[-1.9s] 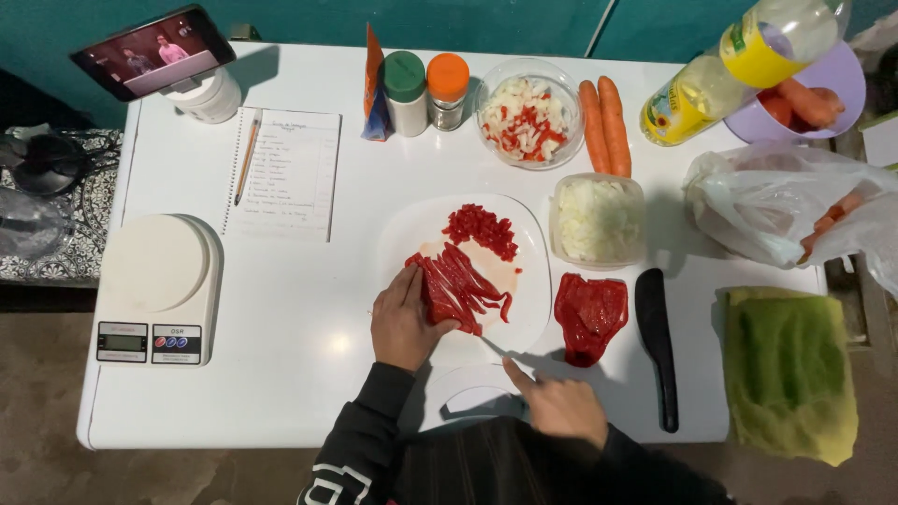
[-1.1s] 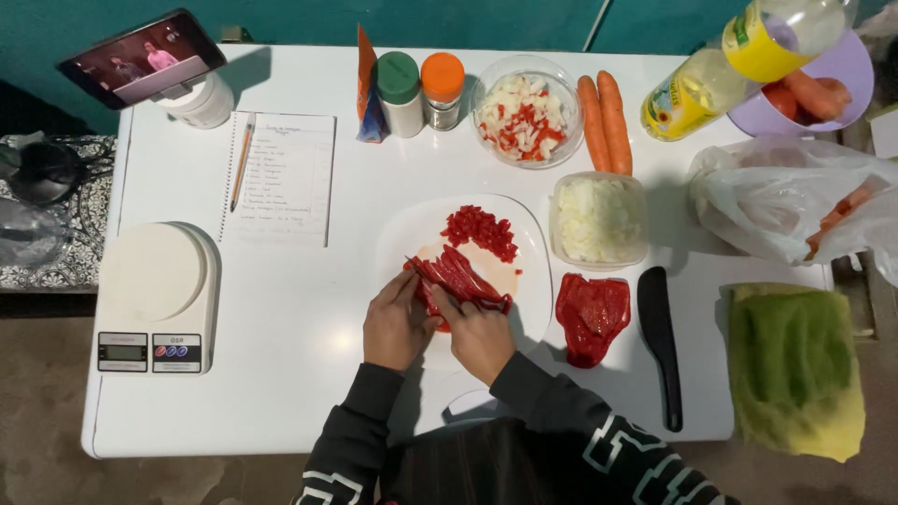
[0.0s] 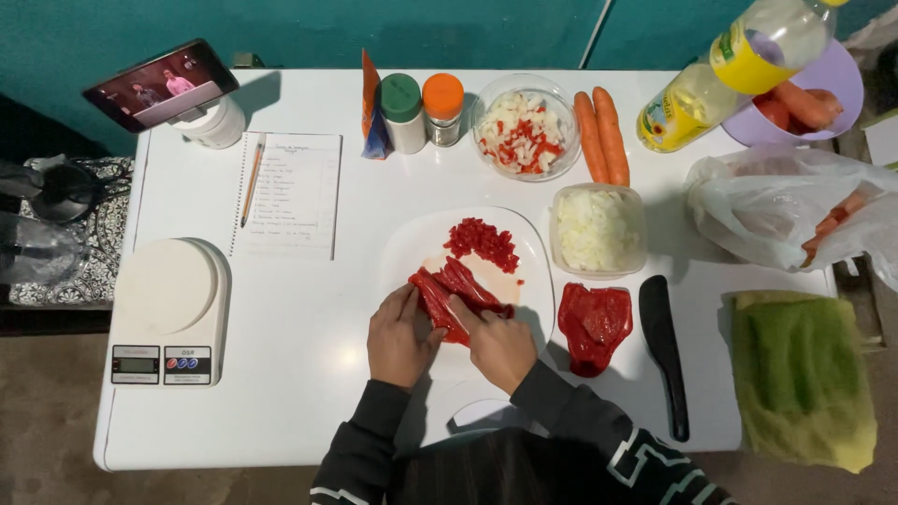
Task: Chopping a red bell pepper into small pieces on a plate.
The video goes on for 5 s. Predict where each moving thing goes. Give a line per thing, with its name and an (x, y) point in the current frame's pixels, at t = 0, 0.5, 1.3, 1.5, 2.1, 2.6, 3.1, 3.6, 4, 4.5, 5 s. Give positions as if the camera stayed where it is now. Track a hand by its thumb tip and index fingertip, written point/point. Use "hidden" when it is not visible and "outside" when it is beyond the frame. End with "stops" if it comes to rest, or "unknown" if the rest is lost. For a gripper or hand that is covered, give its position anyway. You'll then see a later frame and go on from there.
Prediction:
small blue-handled knife: (467, 310) (459, 311) (479, 336) (505, 333) (458, 306) (457, 305) (490, 344) (500, 355) (458, 308) (483, 344) (492, 343)
left hand: (444, 334)/(414, 288) (444, 334)/(415, 287) (452, 338)/(431, 303) (455, 334)/(432, 302) (447, 317)/(428, 286) (442, 321)/(426, 279) stops
right hand: (479, 335)/(457, 293) (471, 338)/(449, 297) (509, 372)/(487, 330) (534, 380)/(507, 326) (473, 342)/(454, 301) (460, 330)/(444, 287) (505, 382)/(482, 332) (530, 394)/(503, 347) (466, 335)/(450, 296) (498, 377)/(474, 330) (520, 389)/(492, 333)

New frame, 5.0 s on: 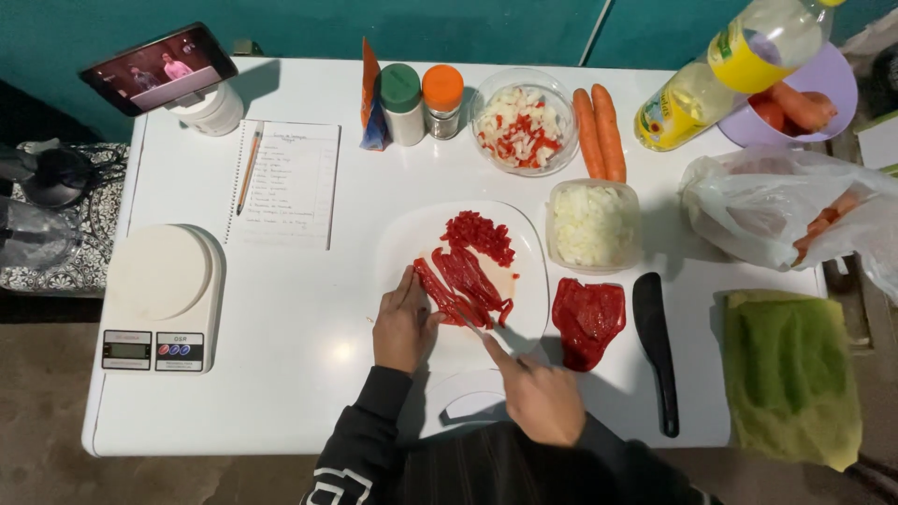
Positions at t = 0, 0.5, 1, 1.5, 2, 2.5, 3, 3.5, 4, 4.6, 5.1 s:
small blue-handled knife: (488, 337) (450, 300) (462, 319) (481, 340) (479, 335) (480, 340) (496, 344) (499, 336) (502, 329) (501, 332) (504, 336)
left hand: (443, 318)/(417, 272) (434, 315)/(420, 272) (435, 314)/(421, 274) (440, 314)/(422, 274) (455, 316)/(455, 301) (458, 322)/(456, 316) (456, 321)/(454, 313) (465, 327)/(462, 317) (469, 334)/(465, 325) stops
right hand: (515, 383)/(488, 327) (459, 325)/(441, 286) (478, 351)/(458, 306) (496, 372)/(474, 323) (494, 365)/(469, 319) (496, 369)/(470, 327) (527, 389)/(495, 342) (518, 372)/(493, 329) (523, 366)/(502, 322) (523, 366)/(497, 327) (524, 372)/(498, 331)

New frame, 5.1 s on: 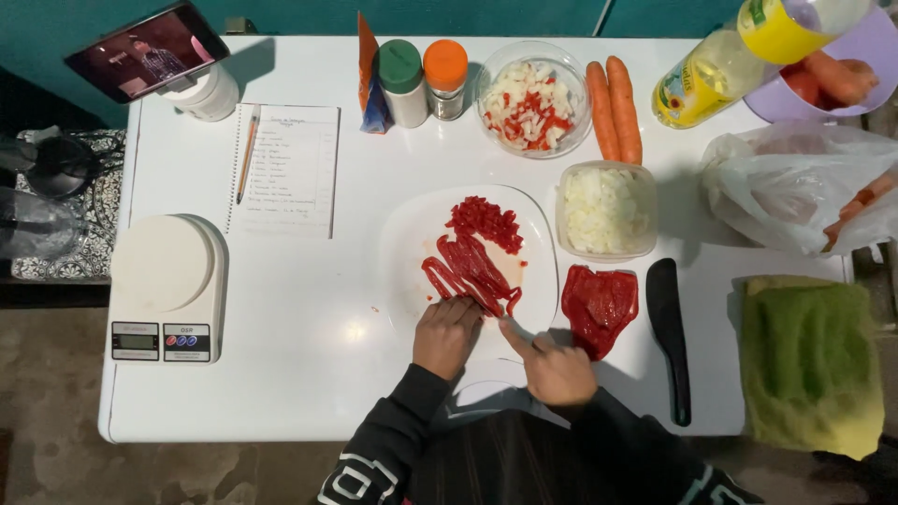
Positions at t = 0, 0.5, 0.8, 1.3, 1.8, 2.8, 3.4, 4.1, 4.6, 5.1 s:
small blue-handled knife: (512, 325) (526, 339) (522, 329) (527, 338) (491, 285) (554, 287) (527, 296) (507, 282) (508, 287) (499, 287)
red bell pepper piece in strips: (469, 274) (469, 276) (469, 274) (467, 274) (462, 280) (474, 286) (452, 280) (431, 287) stops
left hand: (479, 320)/(476, 309) (476, 317)/(473, 308) (480, 316)/(476, 304) (465, 322)/(465, 304) (446, 325)/(461, 308) (463, 297)/(503, 267) (454, 297)/(452, 264) (471, 266)/(467, 260) (473, 269)/(468, 268) (469, 270)/(463, 258)
right hand: (532, 362)/(505, 321) (563, 385)/(528, 336) (550, 369)/(519, 326) (558, 367)/(526, 335) (508, 300)/(509, 290) (555, 309)/(563, 299) (537, 310)/(537, 294) (522, 316)/(507, 281) (532, 326)/(510, 285) (516, 322)/(500, 285)

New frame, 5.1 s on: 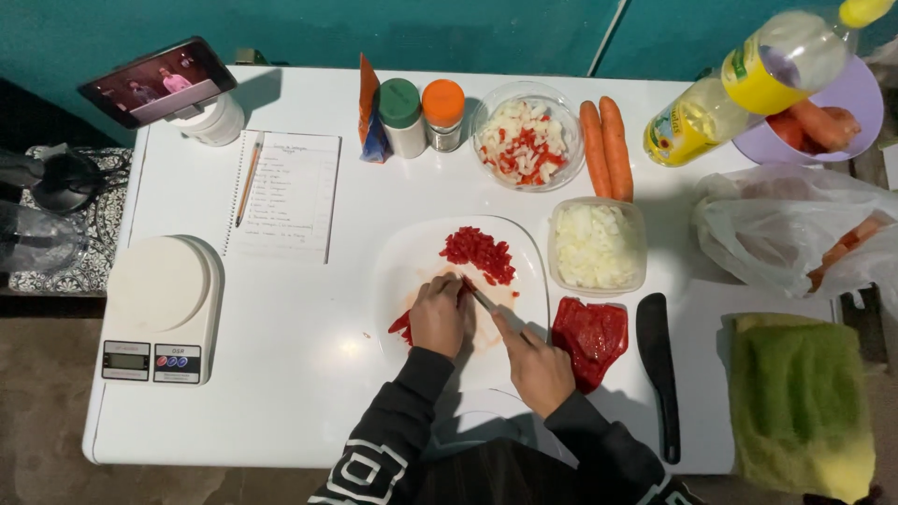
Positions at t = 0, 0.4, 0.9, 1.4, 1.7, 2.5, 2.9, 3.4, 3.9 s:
small blue-handled knife: (495, 311) (499, 313) (490, 308) (487, 309) (490, 312) (492, 294) (485, 317) (486, 315) (491, 289)
left hand: (466, 293)/(460, 281) (466, 291)/(459, 280) (462, 295)/(453, 280) (468, 306)/(458, 297) (469, 302)/(455, 288) (463, 300)/(458, 299) (458, 306)/(454, 304) stops
right hand: (511, 346)/(496, 309) (523, 350)/(502, 308) (509, 347)/(490, 304) (504, 347)/(489, 307) (506, 350)/(492, 310) (517, 335)/(496, 292) (507, 353)/(490, 316) (512, 349)/(488, 311) (513, 319)/(494, 282)

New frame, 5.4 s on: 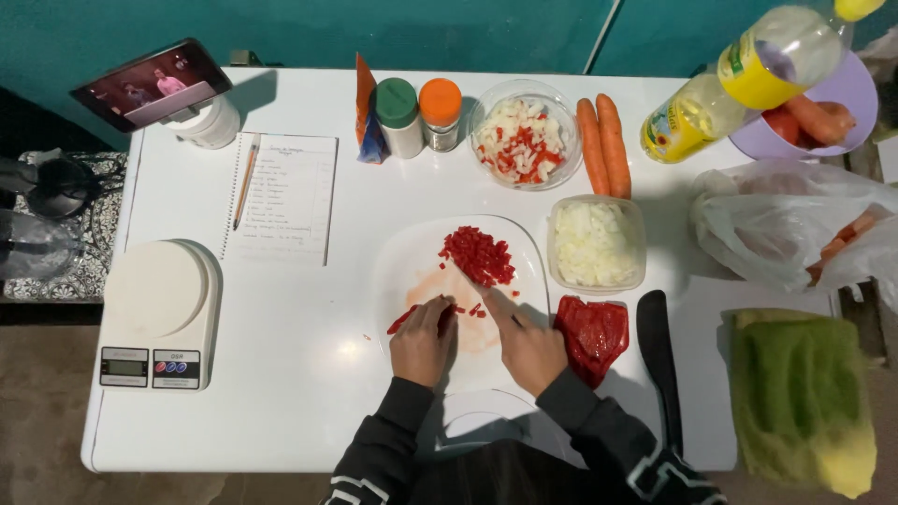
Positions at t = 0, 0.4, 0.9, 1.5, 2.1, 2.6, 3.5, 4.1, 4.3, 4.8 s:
small blue-handled knife: (484, 290) (479, 328) (480, 330) (480, 322) (450, 306) (477, 334) (460, 319) (480, 314) (479, 303) (489, 340)
left hand: (453, 315)/(446, 304) (452, 316)/(442, 311) (451, 317)/(442, 313) (448, 319)/(440, 314) (446, 320)/(440, 319) (448, 324)/(440, 319) (456, 321)/(443, 316) (453, 326)/(445, 312) (462, 332)/(460, 314) (462, 321)/(456, 311)
right hand: (510, 332)/(491, 289) (506, 367)/(482, 325) (511, 368)/(485, 331) (507, 360)/(484, 320) (478, 341)/(454, 303) (498, 367)/(473, 327) (479, 355)/(462, 319) (504, 349)/(485, 310) (498, 338)/(482, 300) (514, 382)/(494, 339)

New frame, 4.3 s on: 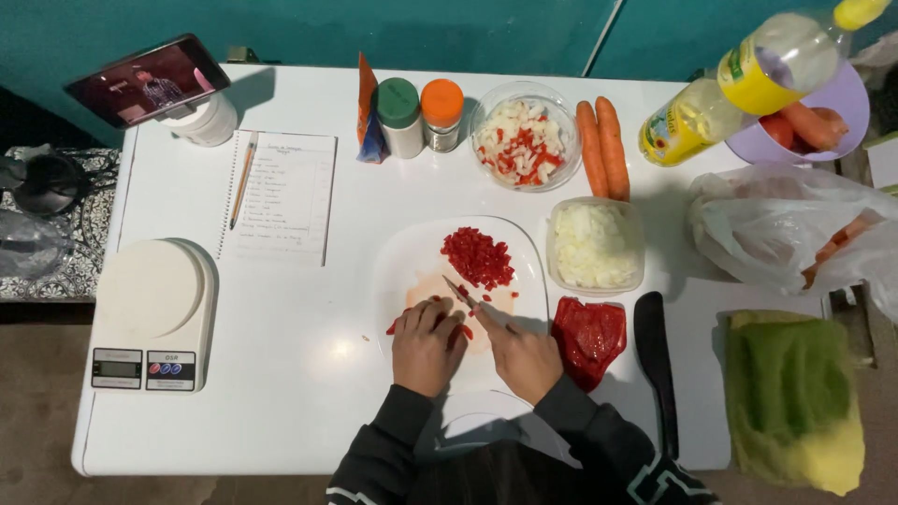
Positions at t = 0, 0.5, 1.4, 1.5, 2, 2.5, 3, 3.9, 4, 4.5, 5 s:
small blue-handled knife: (476, 306) (485, 342) (481, 338) (478, 330) (481, 335) (490, 341) (509, 314) (484, 347) (481, 350) (489, 334) (494, 334)
left hand: (459, 334)/(457, 316) (459, 324)/(452, 314) (463, 322)/(457, 315) (463, 322)/(456, 317) (459, 319)/(456, 308) (460, 319)/(457, 301) (456, 307)/(462, 287) (435, 319)/(425, 310) (438, 318)/(426, 311) (462, 333)/(453, 324) (459, 328)/(453, 321)
right hand: (494, 340)/(478, 303) (511, 384)/(490, 342) (500, 377)/(480, 333) (495, 368)/(477, 322) (502, 383)/(484, 334) (514, 385)/(495, 344) (522, 353)/(515, 315) (502, 381)/(485, 340) (499, 381)/(483, 346) (509, 368)/(492, 328) (514, 369)/(496, 331)

